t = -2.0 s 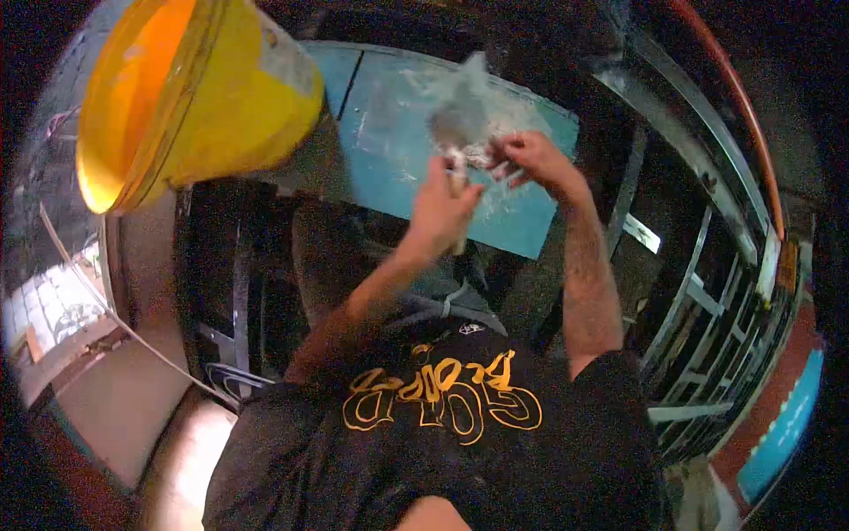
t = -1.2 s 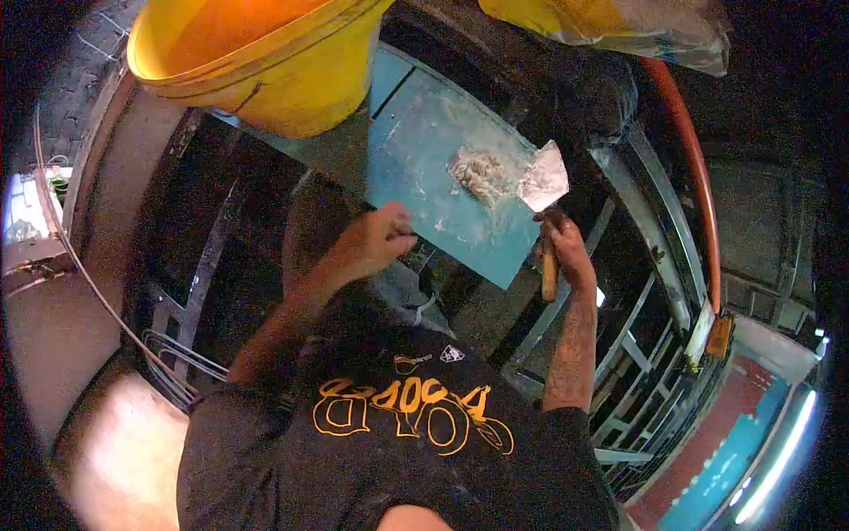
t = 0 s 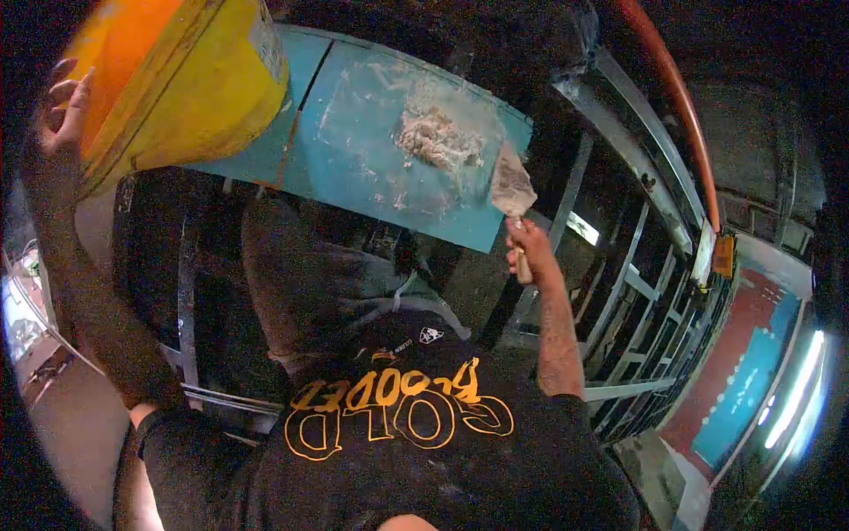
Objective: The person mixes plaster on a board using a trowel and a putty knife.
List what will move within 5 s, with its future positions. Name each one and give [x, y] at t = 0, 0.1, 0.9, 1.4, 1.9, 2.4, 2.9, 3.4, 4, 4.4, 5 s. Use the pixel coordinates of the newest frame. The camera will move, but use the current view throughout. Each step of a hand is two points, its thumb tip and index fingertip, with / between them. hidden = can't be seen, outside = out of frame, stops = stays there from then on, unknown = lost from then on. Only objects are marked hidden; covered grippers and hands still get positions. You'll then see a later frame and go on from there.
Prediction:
metal trowel with wooden handle: [513, 199] [497, 190] [468, 151] [485, 155] [478, 154] [502, 131] [511, 140] [484, 146] [491, 126] [477, 166] [492, 142]
right hand: [511, 225]/[510, 225] [491, 213]/[492, 215] [476, 200]/[484, 183] [492, 216]/[506, 199] [485, 203]/[494, 198] [512, 172]/[517, 172] [513, 173]/[517, 174] [498, 183]/[506, 176] [499, 154]/[499, 162] [495, 206]/[504, 208] [503, 171]/[504, 185]

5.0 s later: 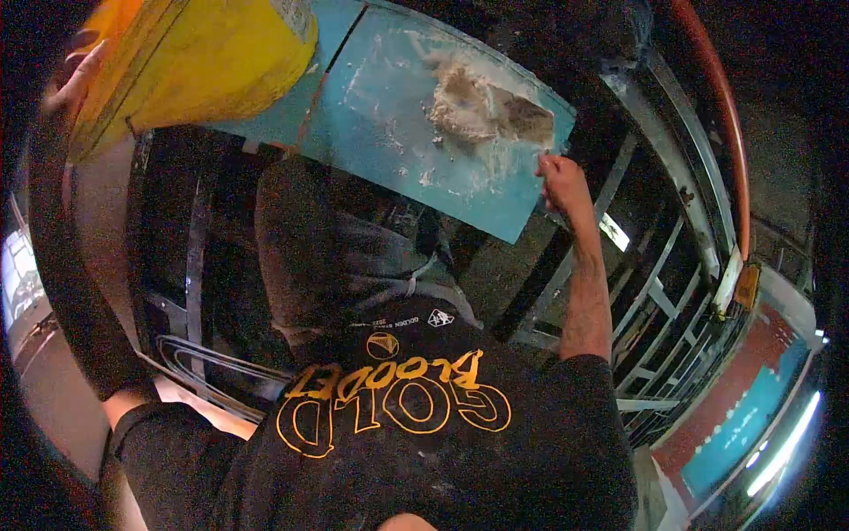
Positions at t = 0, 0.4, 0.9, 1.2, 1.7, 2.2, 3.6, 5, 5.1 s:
metal trowel with wooden handle: [531, 126] [527, 134] [528, 164] [560, 156] [541, 162] [506, 115] [499, 193] [518, 116] [522, 122]
right hand: [539, 159]/[538, 174] [536, 159]/[537, 150] [543, 176]/[544, 180] [557, 197]/[570, 193] [529, 186]/[539, 187] [513, 166]/[529, 153] [509, 243]/[509, 229] [528, 156]/[536, 161] [531, 164]/[541, 168]

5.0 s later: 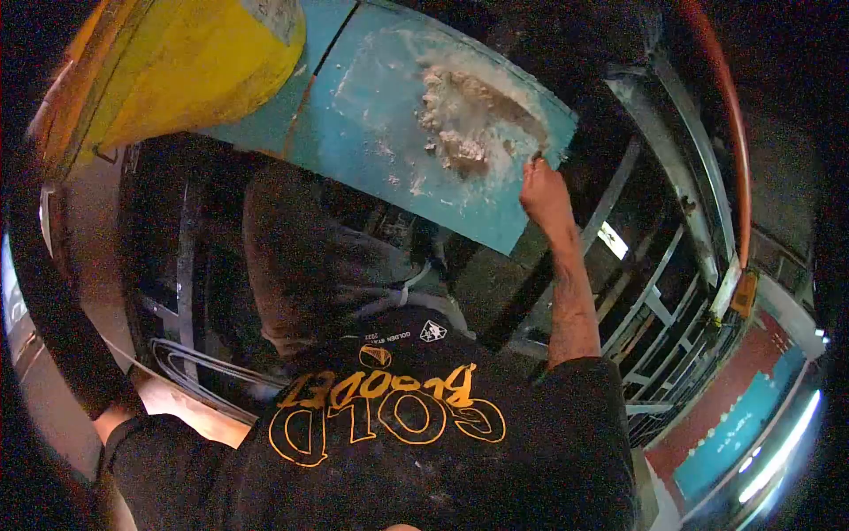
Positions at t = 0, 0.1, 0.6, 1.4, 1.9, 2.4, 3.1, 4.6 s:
metal trowel with wooden handle: [517, 122] [521, 129] [514, 106] [475, 110] [497, 181] [497, 163] [481, 146] [476, 171]
right hand: [526, 166]/[534, 170] [529, 174]/[539, 178] [513, 145]/[519, 154] [509, 148]/[520, 148] [521, 225]/[525, 216] [513, 224]/[522, 222] [478, 192]/[486, 197] [479, 230]/[487, 234]

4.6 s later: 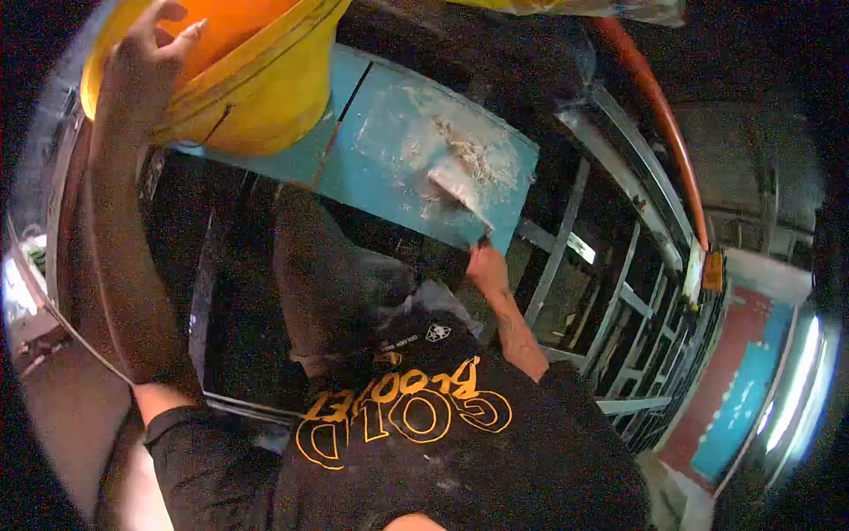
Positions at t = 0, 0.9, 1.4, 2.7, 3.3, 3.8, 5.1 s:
metal trowel with wooden handle: [464, 199] [458, 177] [430, 181] stops
left hand: [192, 20]/[176, 15] [146, 88]/[142, 73] [153, 79]/[147, 76] [138, 52]/[137, 45] [125, 54]/[126, 44] [132, 49]/[131, 45] [106, 51]/[135, 22]
right hand: [473, 246]/[479, 249] [469, 216]/[475, 221] [482, 257]/[493, 234] [539, 120]/[539, 104] [194, 87]/[200, 87] [146, 99]/[156, 102] outside

